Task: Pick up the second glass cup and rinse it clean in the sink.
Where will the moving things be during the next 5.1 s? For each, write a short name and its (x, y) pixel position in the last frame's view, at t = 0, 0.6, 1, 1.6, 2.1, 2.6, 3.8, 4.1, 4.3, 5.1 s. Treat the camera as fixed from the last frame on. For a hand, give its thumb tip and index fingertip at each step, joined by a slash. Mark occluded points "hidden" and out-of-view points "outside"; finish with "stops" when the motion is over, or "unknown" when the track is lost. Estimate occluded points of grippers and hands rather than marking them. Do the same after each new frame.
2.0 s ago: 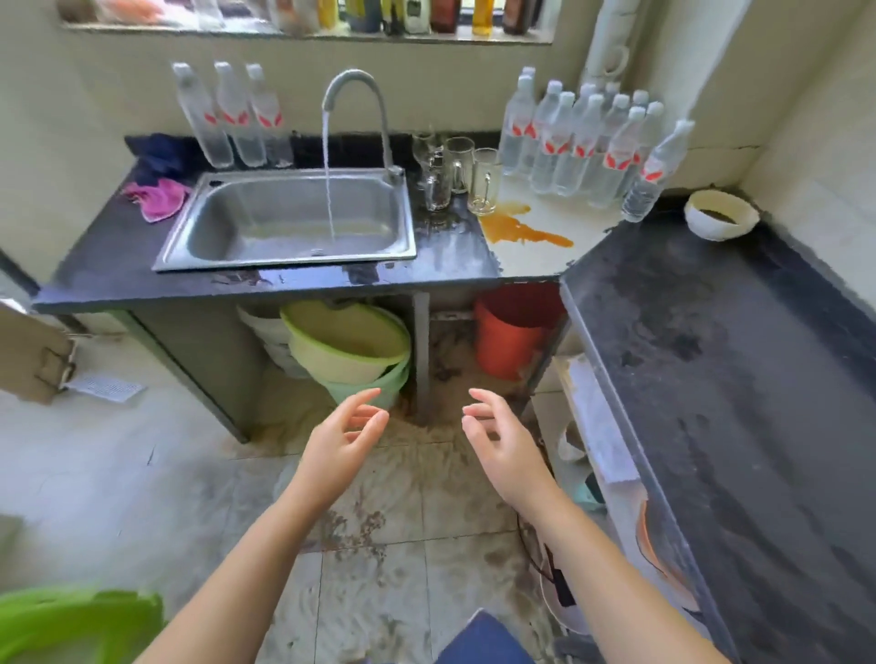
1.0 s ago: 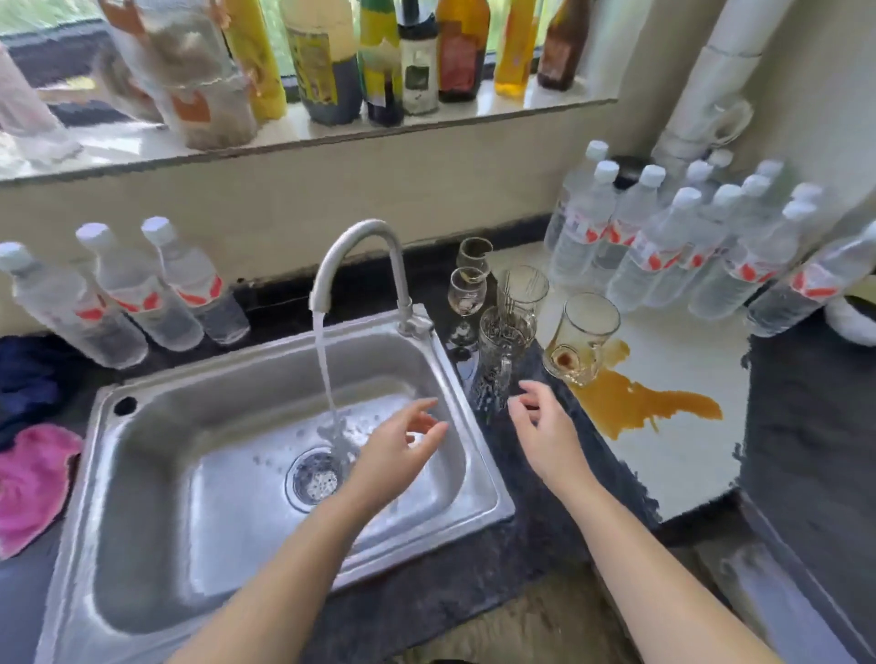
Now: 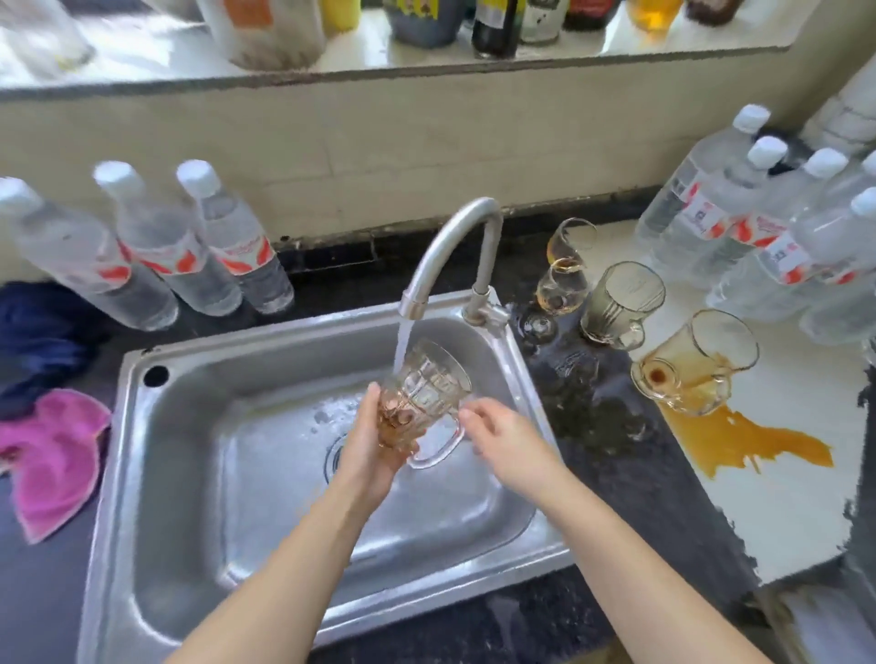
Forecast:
patterned glass mug: (420, 394) (378, 389) (368, 376) (370, 359) (377, 367) (370, 371) (368, 384) (368, 373) (378, 371) (388, 380)
left hand: (377, 385)/(411, 389) (340, 370)/(368, 394) (341, 369)/(359, 375) (333, 349)/(357, 358) (346, 355)/(378, 384) (346, 358)/(366, 366) (340, 362)/(372, 379) (342, 353)/(363, 379) (332, 358)/(370, 366) (352, 345)/(385, 377)
right hand: (463, 410)/(455, 413) (384, 406)/(365, 410) (378, 371)/(363, 375) (359, 363)/(349, 372) (376, 354)/(376, 373) (374, 339)/(357, 355) (385, 389)/(368, 391) (388, 386)/(369, 385) (380, 338)/(367, 351) (388, 414)/(340, 400)

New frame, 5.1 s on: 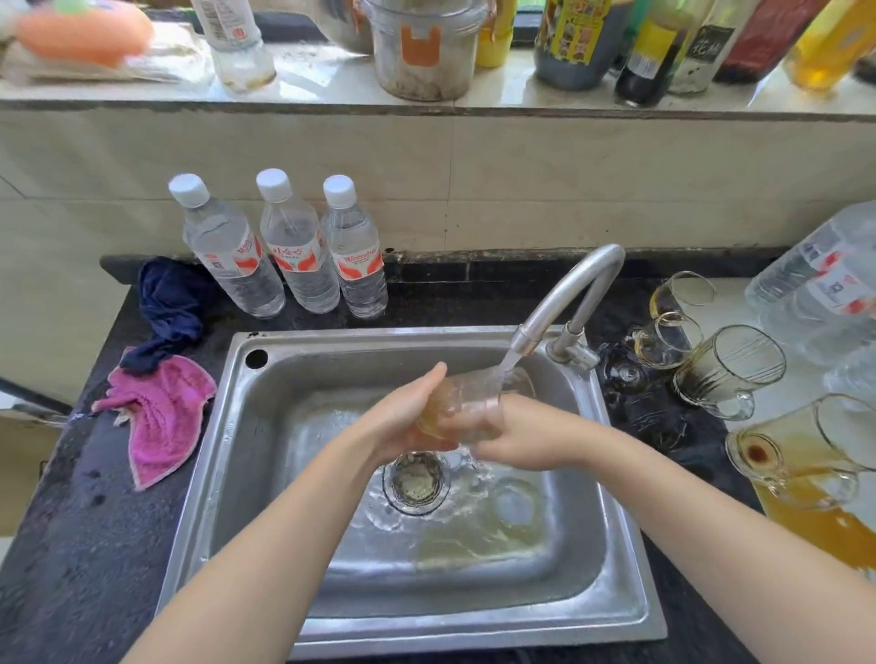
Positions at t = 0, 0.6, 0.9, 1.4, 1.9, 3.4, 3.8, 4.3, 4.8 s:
patterned glass mug: (472, 404) (459, 404) (437, 416) (466, 412) (469, 393) (458, 409) (460, 400) (477, 400) (476, 400)
left hand: (446, 364)/(471, 401) (440, 372)/(457, 398) (423, 385)/(436, 399) (438, 365)/(464, 379) (422, 355)/(451, 364) (430, 364)/(448, 405) (431, 358)/(451, 394) (447, 365)/(447, 396) (499, 441)/(478, 360)
right hand: (474, 439)/(429, 416) (444, 407)/(417, 386) (460, 419)/(445, 431) (435, 397)/(416, 392) unknown

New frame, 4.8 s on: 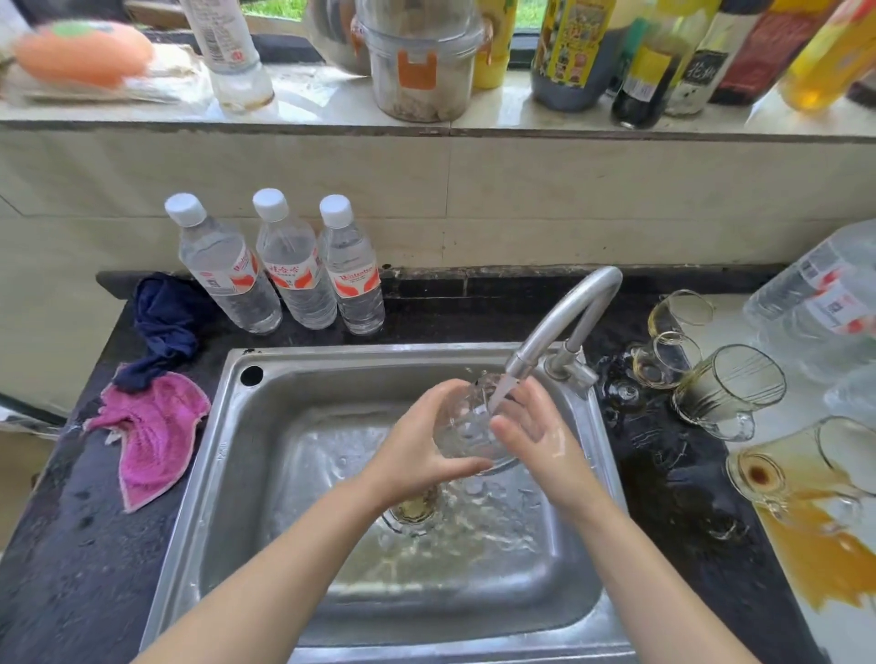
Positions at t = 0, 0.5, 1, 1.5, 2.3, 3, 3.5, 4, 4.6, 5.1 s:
patterned glass mug: (472, 423) (467, 440) (481, 423) (490, 418) (493, 427) (505, 426) (499, 411) (503, 389) (498, 392) (525, 398)
left hand: (496, 465)/(474, 381) (485, 402)/(478, 418) (481, 375)/(478, 367) (465, 360)/(506, 393) (485, 368)/(492, 386) (516, 371)/(511, 388) (481, 360)/(500, 372) (505, 403)/(481, 363) (495, 368)/(489, 340) (532, 421)/(505, 352)
right hand: (489, 421)/(501, 366) (507, 406)/(510, 418) (518, 365)/(513, 407) (521, 370)/(511, 394) (489, 361)/(470, 377) (527, 370)/(488, 381) (523, 345)/(471, 370) (517, 354)/(493, 373) (506, 357)/(492, 358) (551, 371)/(491, 381)

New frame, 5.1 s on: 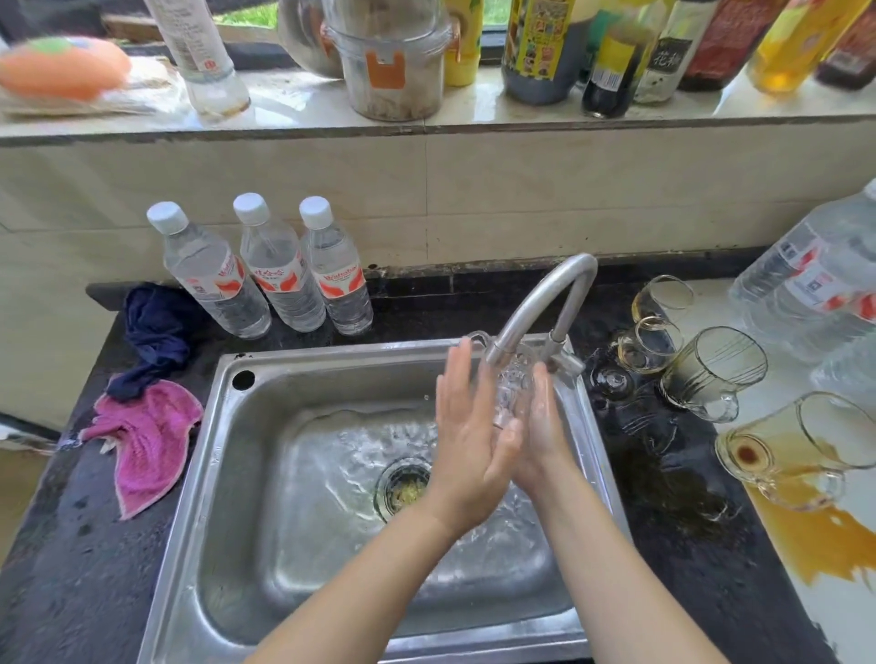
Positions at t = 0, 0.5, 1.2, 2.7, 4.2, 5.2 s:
patterned glass mug: (509, 387) (481, 414) (479, 426) (468, 402) (461, 418) (469, 434)
left hand: (514, 408)/(485, 342) (434, 380)/(459, 398) (460, 391)/(443, 439) (459, 351)/(465, 372) (491, 427)/(460, 376) (425, 478)/(434, 468)
right hand: (534, 360)/(478, 373) (476, 360)/(481, 353) (472, 368)/(458, 374) (464, 380)/(453, 372) (488, 382)/(485, 425) (498, 419)/(498, 456)

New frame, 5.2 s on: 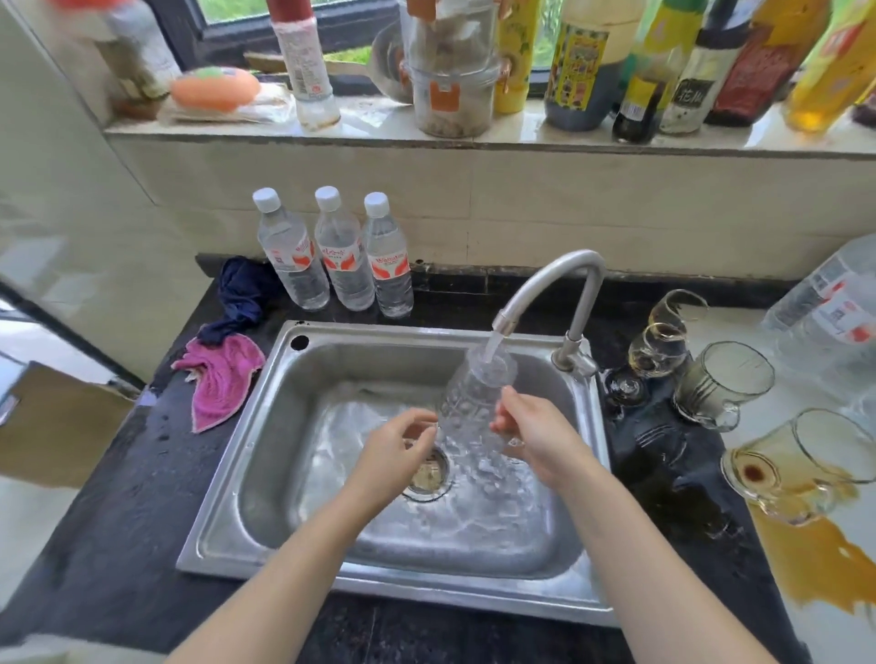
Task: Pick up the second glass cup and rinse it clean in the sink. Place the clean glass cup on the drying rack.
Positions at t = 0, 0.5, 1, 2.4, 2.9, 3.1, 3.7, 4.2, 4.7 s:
patterned glass mug: (474, 394) (570, 560) outside hidden hidden hidden hidden hidden hidden
left hand: (433, 429)/(441, 423) (463, 540)/(479, 522) outside unknown
right hand: (501, 387)/(496, 415) (614, 585)/(579, 618) outside unknown

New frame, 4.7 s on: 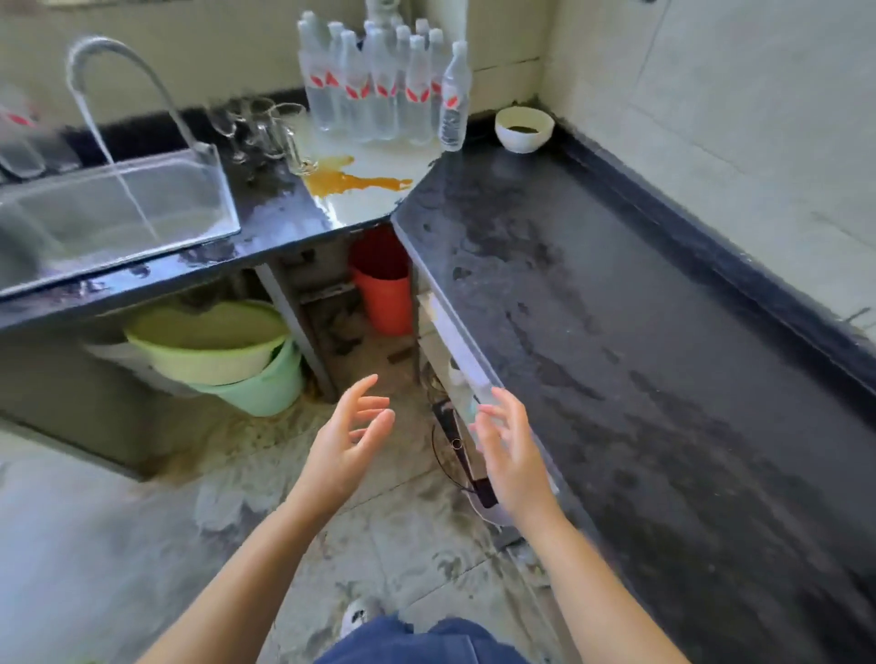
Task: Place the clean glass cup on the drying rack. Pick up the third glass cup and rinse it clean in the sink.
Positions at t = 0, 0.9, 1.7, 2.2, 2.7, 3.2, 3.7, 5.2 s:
tall smooth glass mug: (293, 138) (293, 138) (295, 134) (268, 141) (134, 186) (104, 173) (104, 172) (101, 165)
left hand: (386, 408)/(380, 372) (116, 222)/(118, 219) (213, 160)/(223, 159) (219, 175)/(231, 178) (99, 174)/(102, 176) (90, 166)/(100, 175) (78, 167)/(102, 174) (81, 159)/(96, 166)
right hand: (477, 415)/(484, 388) (182, 197)/(187, 193) (289, 128)/(300, 130) (259, 139)/(258, 153) (119, 136)/(142, 128) (94, 139)/(88, 144) (99, 129)/(97, 142) (88, 144)/(84, 152)

